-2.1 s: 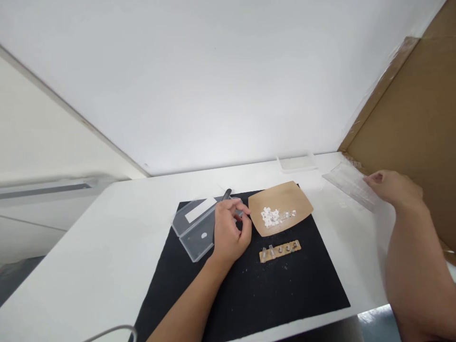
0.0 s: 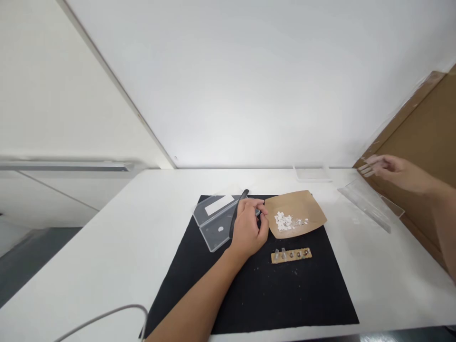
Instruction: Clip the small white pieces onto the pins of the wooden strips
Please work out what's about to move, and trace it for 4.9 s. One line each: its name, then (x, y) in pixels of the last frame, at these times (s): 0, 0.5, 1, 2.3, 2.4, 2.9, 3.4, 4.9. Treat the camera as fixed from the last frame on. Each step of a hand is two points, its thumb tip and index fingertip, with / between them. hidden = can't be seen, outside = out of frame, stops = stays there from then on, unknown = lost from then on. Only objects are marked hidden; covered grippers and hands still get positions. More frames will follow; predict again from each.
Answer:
clear plastic sprue of nail tips: (357, 177) (283, 216) (285, 216) (287, 221) (287, 222) (291, 225) (293, 228) (296, 227)
left hand: (262, 215)/(265, 204) (279, 219)/(280, 207) (283, 224)/(284, 218) (276, 218)/(274, 196) (278, 221)/(282, 204) (281, 224)/(287, 216) (285, 231)/(291, 224) (286, 234)/(292, 231)

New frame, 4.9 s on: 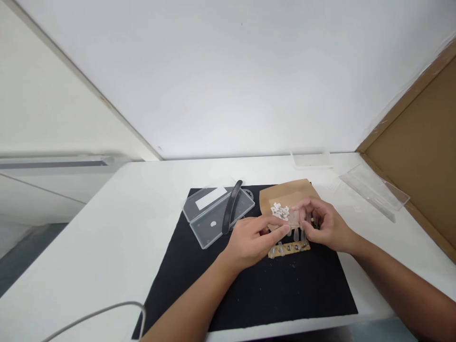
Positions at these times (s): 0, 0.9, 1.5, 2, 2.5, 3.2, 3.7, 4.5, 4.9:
clear plastic sprue of nail tips: (293, 222) (292, 223) (298, 216) (357, 168) (369, 183) hidden hidden hidden hidden
curved black nail file: (230, 206) (230, 206) (230, 206) (230, 206) (230, 206) (230, 206) (230, 206) (235, 192) (281, 208)
clear nail tip: hidden hidden (269, 206) (268, 207) (280, 210) (293, 228) (290, 222) (304, 201) (305, 203)
left hand: (282, 230)/(288, 227) (280, 221)/(283, 222) (267, 207)/(267, 208) (267, 207)/(266, 205) (277, 215)/(284, 207) (293, 234)/(292, 232) (281, 217)/(275, 224) (235, 200)/(234, 198) (278, 211)/(280, 214)
right hand: (300, 226)/(294, 213) (302, 223)/(295, 208) (306, 216)/(303, 202) (356, 168)/(373, 154) (372, 177)/(382, 175) (297, 229)/(292, 225) (299, 226)/(297, 229) (304, 206)/(307, 207) (306, 207)/(306, 207)

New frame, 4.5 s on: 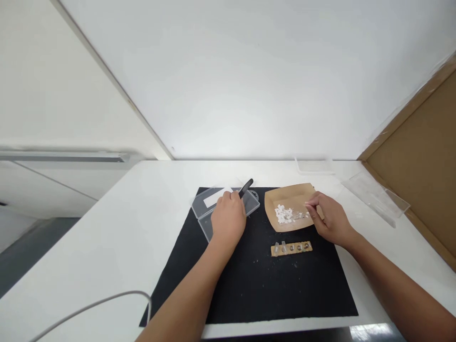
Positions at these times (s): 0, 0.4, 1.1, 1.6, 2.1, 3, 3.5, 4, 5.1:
curved black nail file: (242, 191) (287, 206) (290, 208) (288, 208) (290, 209) (289, 208) (287, 207) (286, 200) (290, 207)
clear nail tip: (307, 203) (308, 204) (298, 206) (290, 211) (294, 208) (291, 206) (293, 205) (304, 199) (298, 199)
left hand: (241, 200)/(240, 198) (283, 211)/(284, 214) (289, 214)/(287, 236) (288, 212)/(288, 230) (290, 214)/(288, 233) (288, 214)/(289, 229) (287, 214)/(289, 226) (281, 210)/(284, 202) (289, 216)/(297, 219)
right hand: (307, 207)/(310, 208) (309, 208)/(309, 208) (302, 203)/(304, 209) (294, 206)/(300, 213) (298, 201)/(304, 209) (297, 203)/(302, 211) (296, 204)/(300, 212) (304, 201)/(309, 207) (299, 199)/(304, 206)

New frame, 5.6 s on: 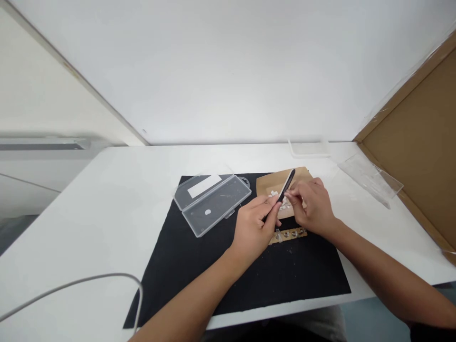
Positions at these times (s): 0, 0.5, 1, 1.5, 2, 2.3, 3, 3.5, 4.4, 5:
curved black nail file: (281, 195) (272, 187) (229, 182) (227, 191) stops
clear nail tip: (286, 193) (290, 190) (285, 206) (284, 207) (287, 216) (288, 217) (285, 217) (288, 229) hidden hidden
left hand: (283, 203)/(288, 218) (269, 194)/(274, 192) (228, 186)/(228, 183) (284, 206)/(282, 203) (291, 218)/(283, 205) (292, 220)/(279, 209) (284, 217)/(276, 221) (287, 225)/(283, 226) (291, 238)/(282, 239) (296, 242)/(287, 237)
right hand: (291, 187)/(297, 196) (290, 191)/(298, 199) (288, 204)/(297, 214) (288, 207)/(294, 217) (286, 218)/(297, 220) (286, 222)/(288, 212) (285, 245)/(300, 233) (285, 239)/(298, 231) (286, 244)/(293, 232) (346, 166)/(338, 172)

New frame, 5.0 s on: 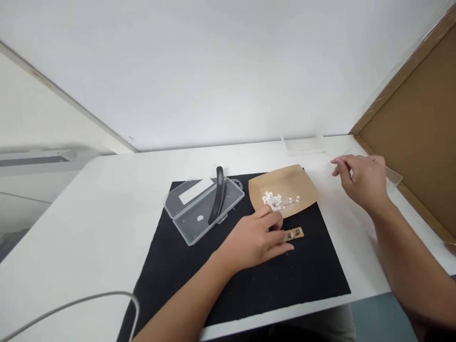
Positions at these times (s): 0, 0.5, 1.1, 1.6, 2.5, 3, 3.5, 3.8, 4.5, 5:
clear plastic sprue of nail tips: hidden hidden hidden hidden (374, 141) (296, 194) (285, 205) (286, 208) (290, 211) (295, 215)
left hand: (291, 245)/(282, 240) (290, 242)/(286, 239) (285, 233)/(285, 235) (281, 227)/(285, 228) (275, 220)/(280, 221) (277, 215)/(277, 197) (283, 214)/(284, 212) (286, 218)/(288, 216) (284, 220)/(289, 214) (287, 223)/(292, 217)
right hand: (341, 162)/(333, 168) (347, 181)/(345, 179) (384, 155)/(387, 158) (366, 165)/(366, 165) (378, 149)/(379, 147) (305, 196)/(306, 194) (294, 212)/(295, 207) (297, 213)/(297, 208) (299, 216)/(298, 211) (303, 219)/(296, 213)

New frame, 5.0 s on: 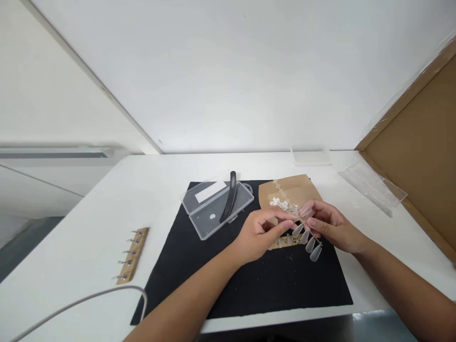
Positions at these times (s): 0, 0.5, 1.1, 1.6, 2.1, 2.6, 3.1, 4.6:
clear plastic sprue of nail tips: (301, 219) (299, 217) (304, 219) (302, 224) (300, 217) (297, 216) (327, 193) hidden
left hand: (293, 224)/(298, 220) (293, 222)/(296, 220) (297, 229)/(300, 225) (297, 231)/(302, 229) (292, 222)/(298, 218) (293, 219)/(295, 220) (288, 212)/(288, 213) (299, 232)/(296, 221)
right hand: (308, 222)/(301, 217) (306, 217)/(299, 214) (306, 213)/(307, 206) (303, 222)/(294, 215) (302, 222)/(302, 207) (307, 221)/(304, 218) (327, 200)/(333, 192) (295, 228)/(294, 229)

